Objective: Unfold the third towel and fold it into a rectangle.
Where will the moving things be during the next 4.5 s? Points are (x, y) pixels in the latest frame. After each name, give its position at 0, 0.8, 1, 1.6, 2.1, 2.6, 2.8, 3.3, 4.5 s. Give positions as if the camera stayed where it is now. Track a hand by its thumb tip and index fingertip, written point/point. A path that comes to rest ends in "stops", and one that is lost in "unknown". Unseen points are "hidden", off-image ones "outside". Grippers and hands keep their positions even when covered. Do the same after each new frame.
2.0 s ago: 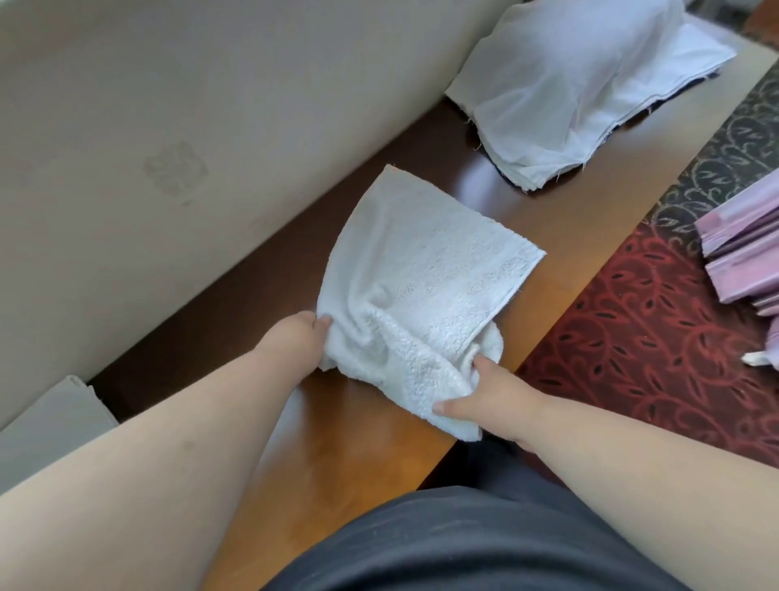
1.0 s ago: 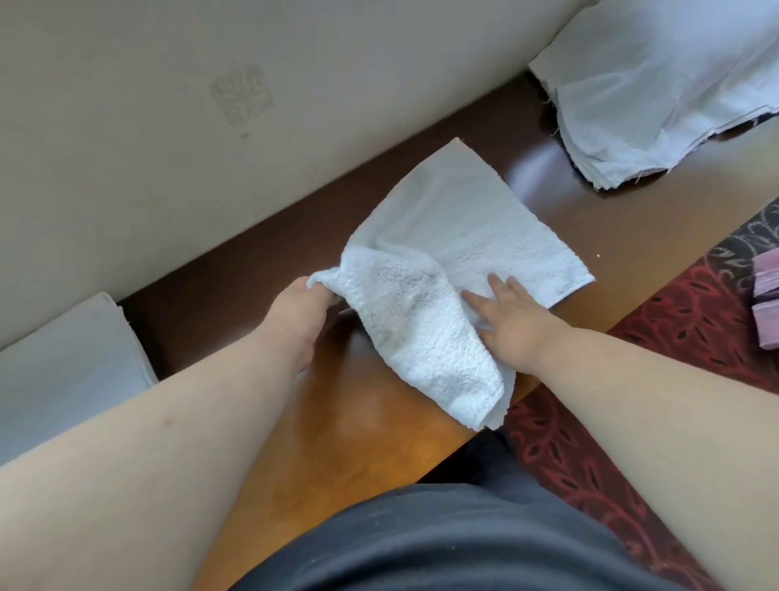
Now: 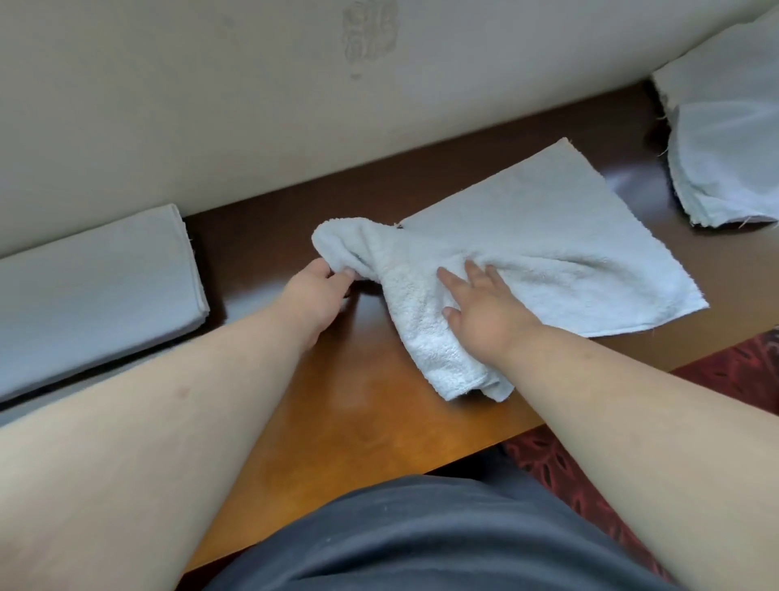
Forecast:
white terry towel: (487, 256) (482, 251) (490, 262) (490, 266) (448, 263) (433, 328) (412, 343) (387, 338) (431, 332)
left hand: (348, 269)/(349, 263) (346, 271)/(344, 265) (368, 298)/(359, 302) (306, 293)/(315, 290) (340, 283)/(349, 289) (309, 349)/(284, 334) (264, 373)/(238, 360) (204, 396)/(155, 396) (327, 426)/(320, 417)
right hand: (450, 301)/(443, 262) (419, 294)/(447, 255) (396, 312)/(427, 264) (393, 311)/(404, 265) (376, 297)/(376, 320) (293, 313)/(260, 289) (270, 297)/(265, 296) (207, 266)/(199, 228) (230, 145)/(231, 155)

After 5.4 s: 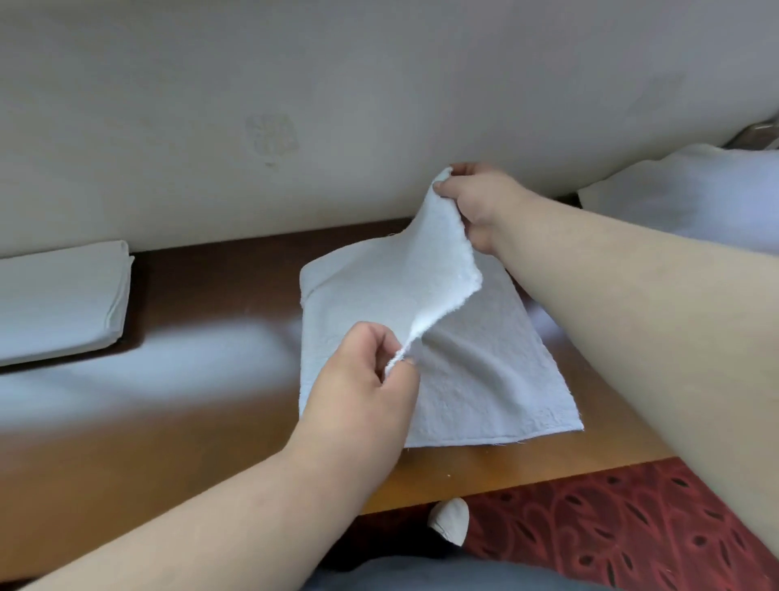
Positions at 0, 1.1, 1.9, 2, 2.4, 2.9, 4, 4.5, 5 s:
white terry towel: (438, 341) (178, 404) (315, 338) (315, 338) (315, 338) (315, 338) (455, 351) (341, 354) (115, 341)
left hand: (398, 359)/(400, 363) (5, 501)/(5, 495) (299, 308)/(296, 271) (308, 299)/(304, 258) (336, 308)/(334, 265) (385, 396)/(386, 343) (541, 222)/(535, 223) (404, 164)/(405, 172) (83, 184)/(101, 179)
right hand: (433, 190)/(437, 176) (50, 273)/(70, 247) (346, 286)/(355, 250) (352, 274)/(366, 240) (447, 278)/(480, 254) (489, 367)/(524, 341) (644, 409)/(639, 409) unknown

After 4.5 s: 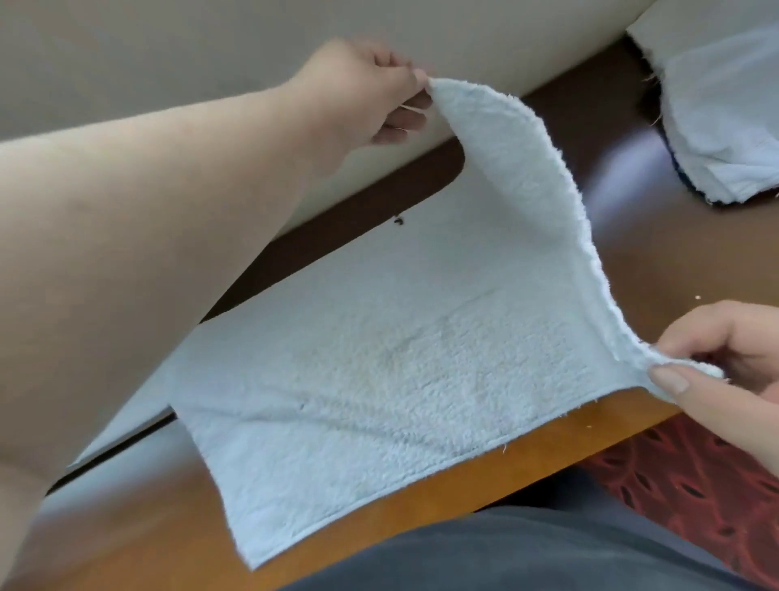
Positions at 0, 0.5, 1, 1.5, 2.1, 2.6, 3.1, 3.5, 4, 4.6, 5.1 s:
white terry towel: (426, 341) (176, 430) (291, 387) (282, 390) (325, 372) (411, 313) (407, 324) (408, 334) (419, 342) (419, 335) (419, 335)
left hand: (420, 74)/(424, 85) (64, 258)/(80, 243) (147, 336)/(154, 323) (284, 430)/(291, 412) (406, 441)/(423, 461) (334, 408)/(333, 427) (328, 460)/(339, 466) (327, 461)/(335, 475) (354, 483)/(341, 490) (301, 380)/(314, 380) (306, 355)/(300, 346)

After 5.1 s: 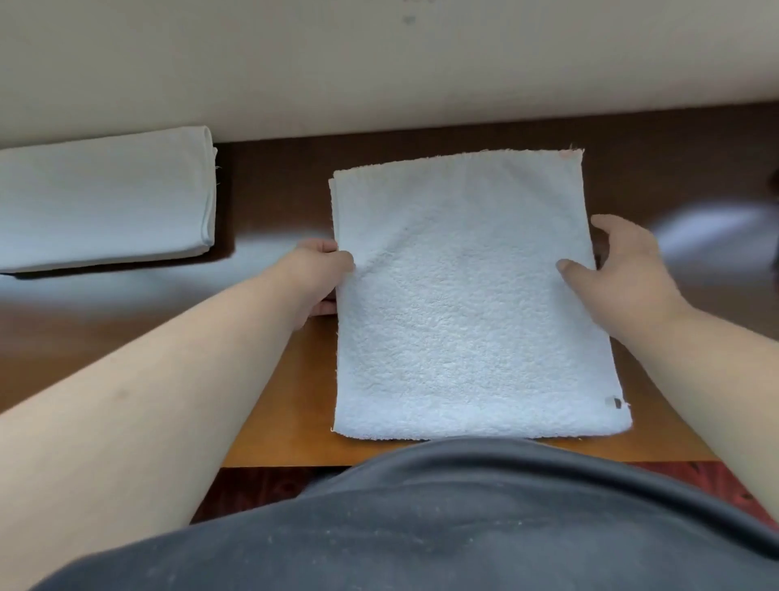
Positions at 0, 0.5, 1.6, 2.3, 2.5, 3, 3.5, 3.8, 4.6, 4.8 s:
white terry towel: (469, 292) (465, 296) (455, 288) (460, 327) (468, 301) (447, 234) (449, 244) (452, 245) (464, 256) (459, 260)
left hand: (351, 262)/(343, 251) (346, 402)/(341, 415) (419, 385)/(411, 316) (330, 457)/(339, 451) (317, 379)/(326, 373) (322, 170)/(320, 169) (339, 241)/(317, 227) (327, 256)/(314, 253) (350, 276)/(344, 296) (346, 281)/(327, 293)
right hand: (563, 260)/(590, 222) (419, 380)/(407, 317) (511, 377)/(529, 314) (607, 457)/(605, 450) (657, 377)/(649, 364) (567, 142)/(580, 126) (577, 229)/(590, 195) (593, 245)/(582, 215) (606, 194)/(610, 203) (597, 200)/(605, 198)

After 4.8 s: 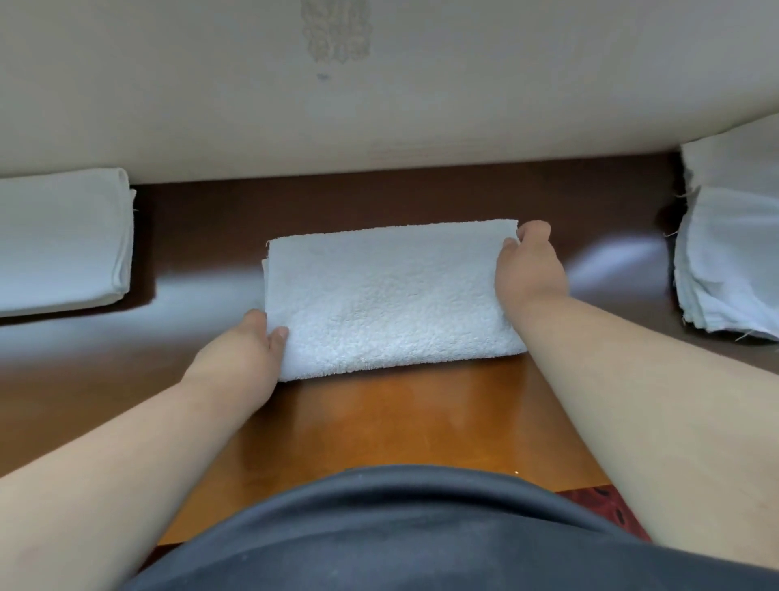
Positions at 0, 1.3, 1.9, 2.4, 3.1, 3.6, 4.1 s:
white terry towel: (392, 299) (401, 299) (376, 335) (58, 357) outside (6, 236) (2, 249)
left hand: (278, 325)/(257, 338) (299, 282)/(277, 295) (202, 349)/(209, 306) outside outside outside outside
right hand: (514, 239)/(522, 237) (477, 271)/(494, 281) (473, 301)/(478, 252) (151, 349)/(192, 259) (34, 211)/(69, 152) (99, 215)/(127, 177) (105, 234)/(130, 199)

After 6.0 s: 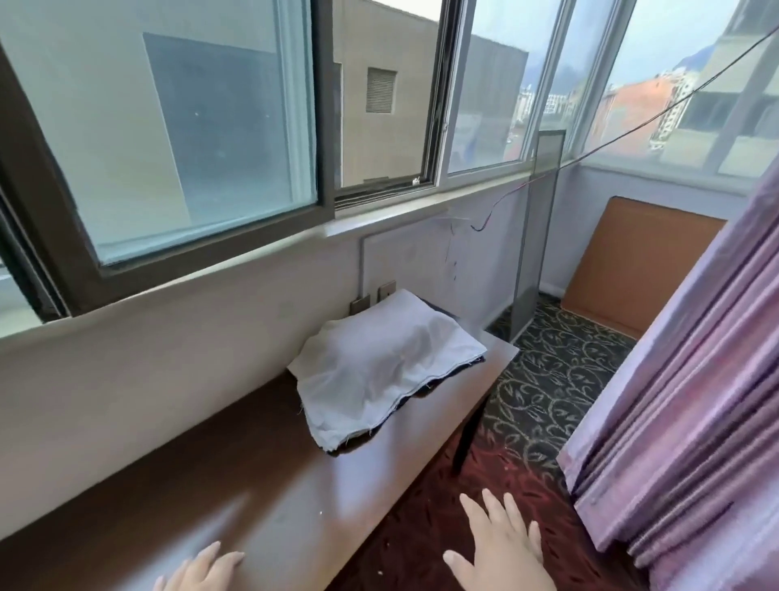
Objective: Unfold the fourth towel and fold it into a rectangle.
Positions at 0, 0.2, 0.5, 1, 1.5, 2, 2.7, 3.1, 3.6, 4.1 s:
smooth white towel with frayed edges: (383, 359) (383, 359) (383, 359) (383, 359) (387, 363) (395, 350) (382, 348) (308, 479) outside outside
right hand: (440, 548)/(460, 484) (437, 474)/(451, 429) (425, 384)/(435, 358) (390, 306)/(387, 295) (387, 308)/(383, 304) (396, 300)/(406, 292) (425, 302)/(429, 299) (350, 398)/(364, 385) (180, 444)/(173, 432) (231, 539)/(238, 499)

